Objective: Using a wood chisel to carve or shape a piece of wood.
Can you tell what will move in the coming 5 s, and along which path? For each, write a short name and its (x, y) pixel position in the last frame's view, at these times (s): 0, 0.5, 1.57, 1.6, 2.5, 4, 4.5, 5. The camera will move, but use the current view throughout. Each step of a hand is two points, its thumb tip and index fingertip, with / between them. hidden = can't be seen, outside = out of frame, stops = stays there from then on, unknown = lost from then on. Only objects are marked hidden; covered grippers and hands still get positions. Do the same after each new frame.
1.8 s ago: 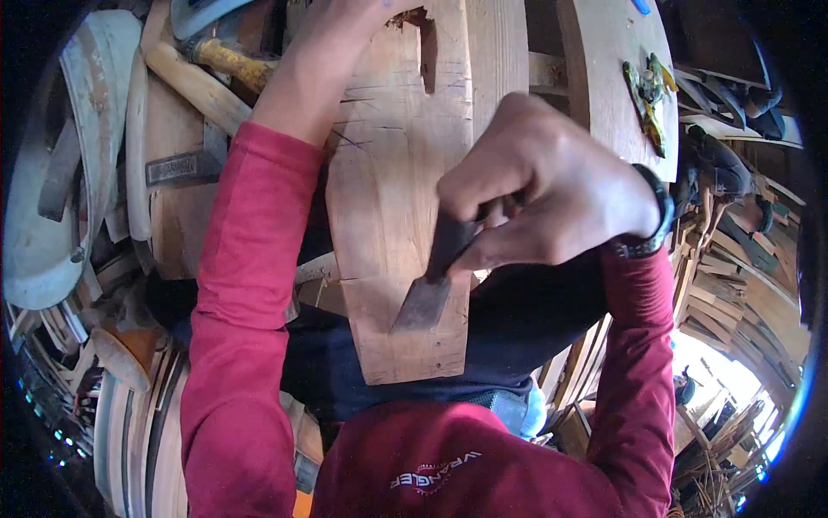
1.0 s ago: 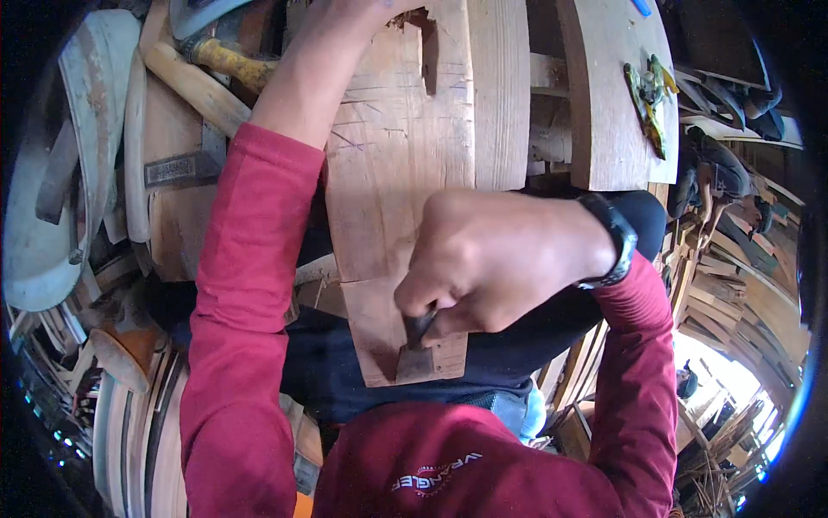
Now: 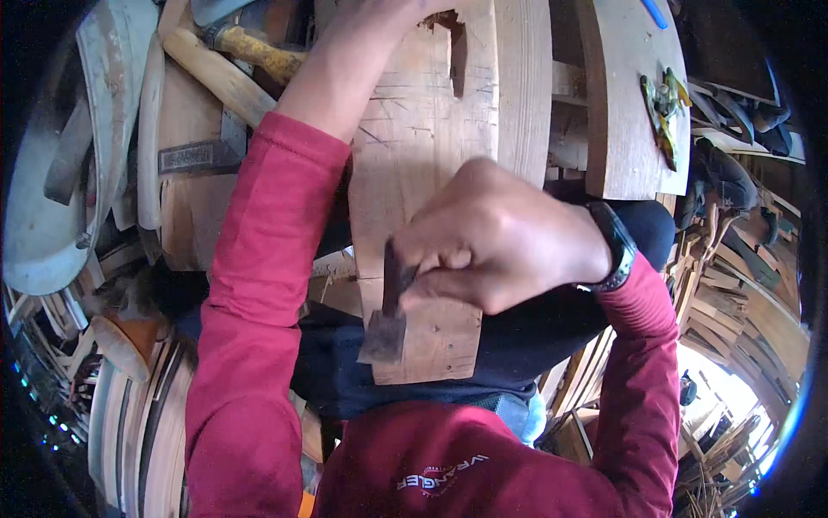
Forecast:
dark metal wood chisel: (391, 306) (435, 255) (450, 303) (443, 314) (475, 172) (453, 137) (454, 135) (476, 125)
tapered wooden board with notch: (418, 184) (422, 189) (423, 193) (421, 189) (416, 194) (408, 188) (399, 183) (410, 179)
right hand: (428, 269)/(431, 254) (452, 247)/(466, 235) (474, 288)/(470, 274) (463, 296)/(461, 285) (457, 174)/(440, 93) (466, 71)/(444, 24) (468, 89)/(454, 43) (497, 83)/(493, 38)

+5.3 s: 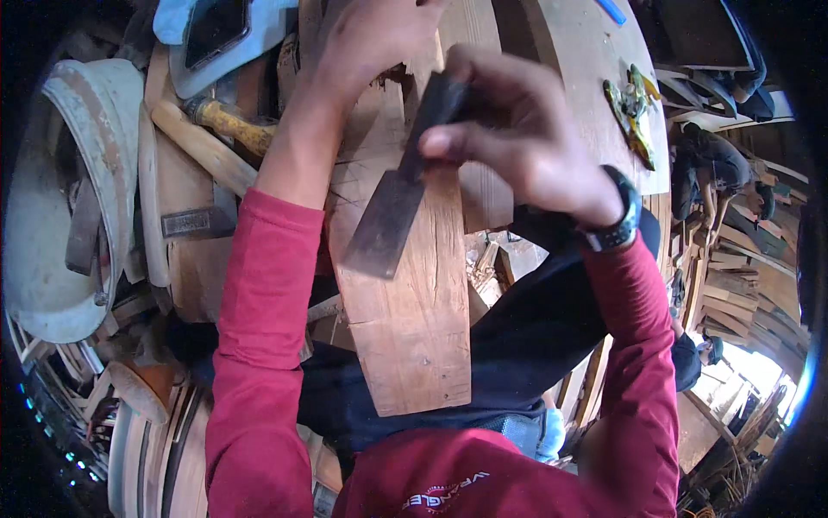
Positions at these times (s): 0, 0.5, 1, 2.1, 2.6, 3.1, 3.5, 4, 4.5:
dark metal wood chisel: (408, 175) (445, 141) (396, 228) (385, 231) (428, 193) (388, 248) (365, 274) (434, 205) (383, 278)
tapered wooden board with notch: (414, 231) (398, 253) (414, 238) (407, 238) (380, 222) (382, 220) (379, 225) (393, 214) (386, 222)
right hand: (437, 113)/(434, 81) (458, 118)/(465, 101) (431, 190)/(455, 163) (420, 189)/(422, 163) (444, 174)/(460, 155) (423, 215)/(445, 186) (414, 238)/(424, 213) (462, 173)/(489, 169) (428, 232)/(441, 212)

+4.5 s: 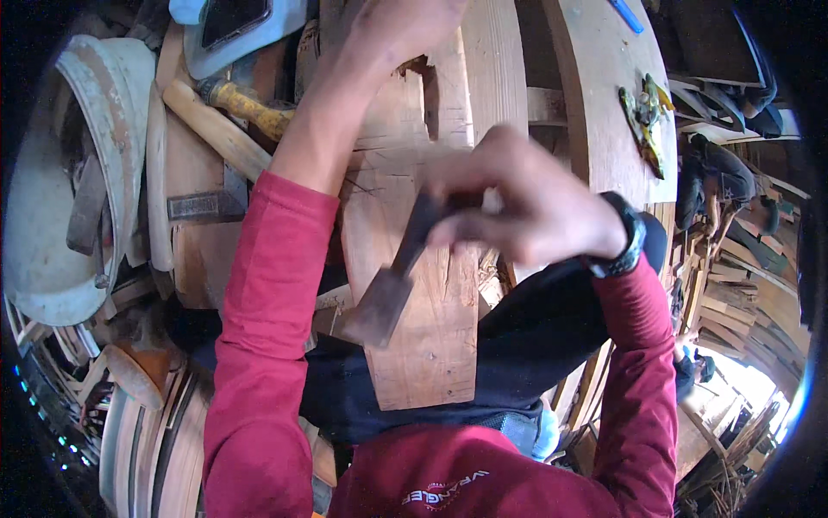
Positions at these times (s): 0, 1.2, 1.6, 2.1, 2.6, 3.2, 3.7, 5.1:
dark metal wood chisel: (399, 269) (439, 211) (467, 163) (481, 110) (438, 159) (434, 187) (473, 130) (454, 172)
tapered wooden board with notch: (399, 214) (395, 224) (403, 219) (408, 222) (396, 219) (396, 217) (407, 242) (391, 224)
right hand: (447, 226)/(460, 207) (451, 175)/(436, 98) (474, 119)/(466, 60) (496, 73)/(486, 40) (455, 105)/(432, 71) (440, 141)/(403, 80) (479, 99)/(450, 39) (469, 130)/(437, 74)

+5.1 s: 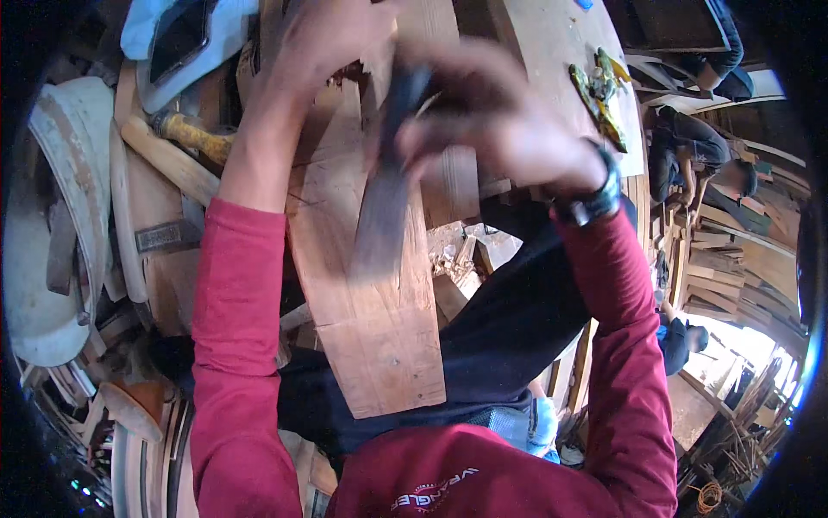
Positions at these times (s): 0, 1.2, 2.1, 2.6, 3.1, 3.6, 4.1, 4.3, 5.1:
dark metal wood chisel: (389, 175) (408, 172) (431, 159) (423, 183) (442, 130) (396, 205) (429, 141) (402, 196) (431, 139)
right hand: (399, 130)/(362, 79) (411, 135)/(383, 85) (428, 125)/(399, 76) (424, 127)/(392, 81) (433, 103)/(414, 63) (410, 145)/(371, 91) (416, 106)/(400, 61) (401, 143)/(368, 77) (417, 94)/(411, 37)

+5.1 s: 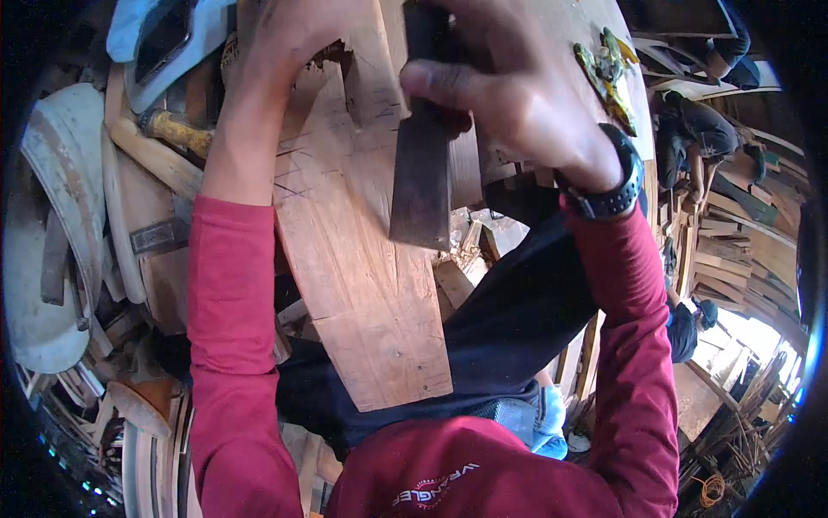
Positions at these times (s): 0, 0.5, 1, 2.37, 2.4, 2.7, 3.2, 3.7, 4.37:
dark metal wood chisel: (424, 123) (425, 114) (410, 152) (410, 140) (413, 139) (395, 182) (435, 125) (401, 201) (403, 203)
right hand: (407, 76)/(398, 18) (395, 75)/(382, 30) (388, 93)/(369, 33) (398, 82)/(411, 40) (398, 78)/(413, 37) (374, 103)/(361, 41) (397, 78)/(392, 22) (392, 143)/(371, 97) (381, 137)/(373, 65)

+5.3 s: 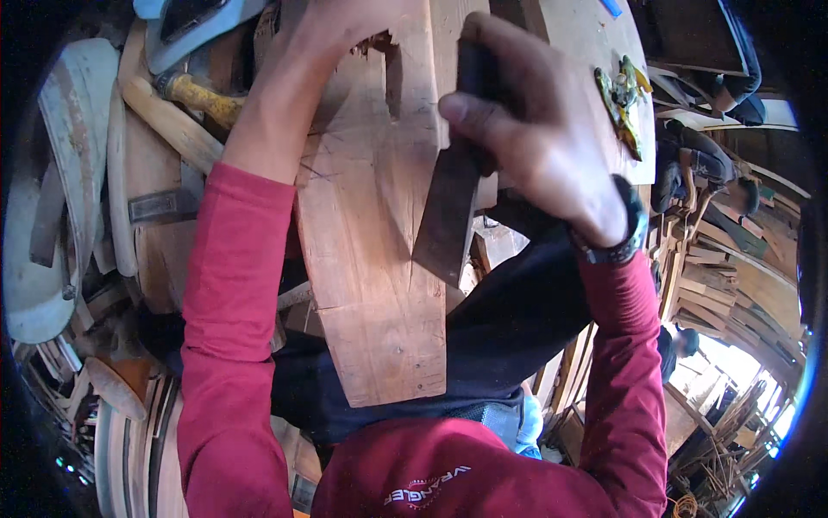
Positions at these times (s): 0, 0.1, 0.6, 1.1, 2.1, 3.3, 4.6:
dark metal wood chisel: (459, 162) (430, 201) (421, 222) (436, 181) (412, 182) (417, 248) (467, 199)
tapered wooden board with notch: (371, 214) (369, 214) (366, 216) (366, 214) (362, 216) (378, 220) (396, 216)
right hand: (439, 106)/(435, 50) (414, 136)/(405, 77) (421, 160)/(416, 123) (414, 125)/(425, 60) (392, 130)/(413, 74) (388, 203)/(410, 147) (456, 127)/(480, 95)

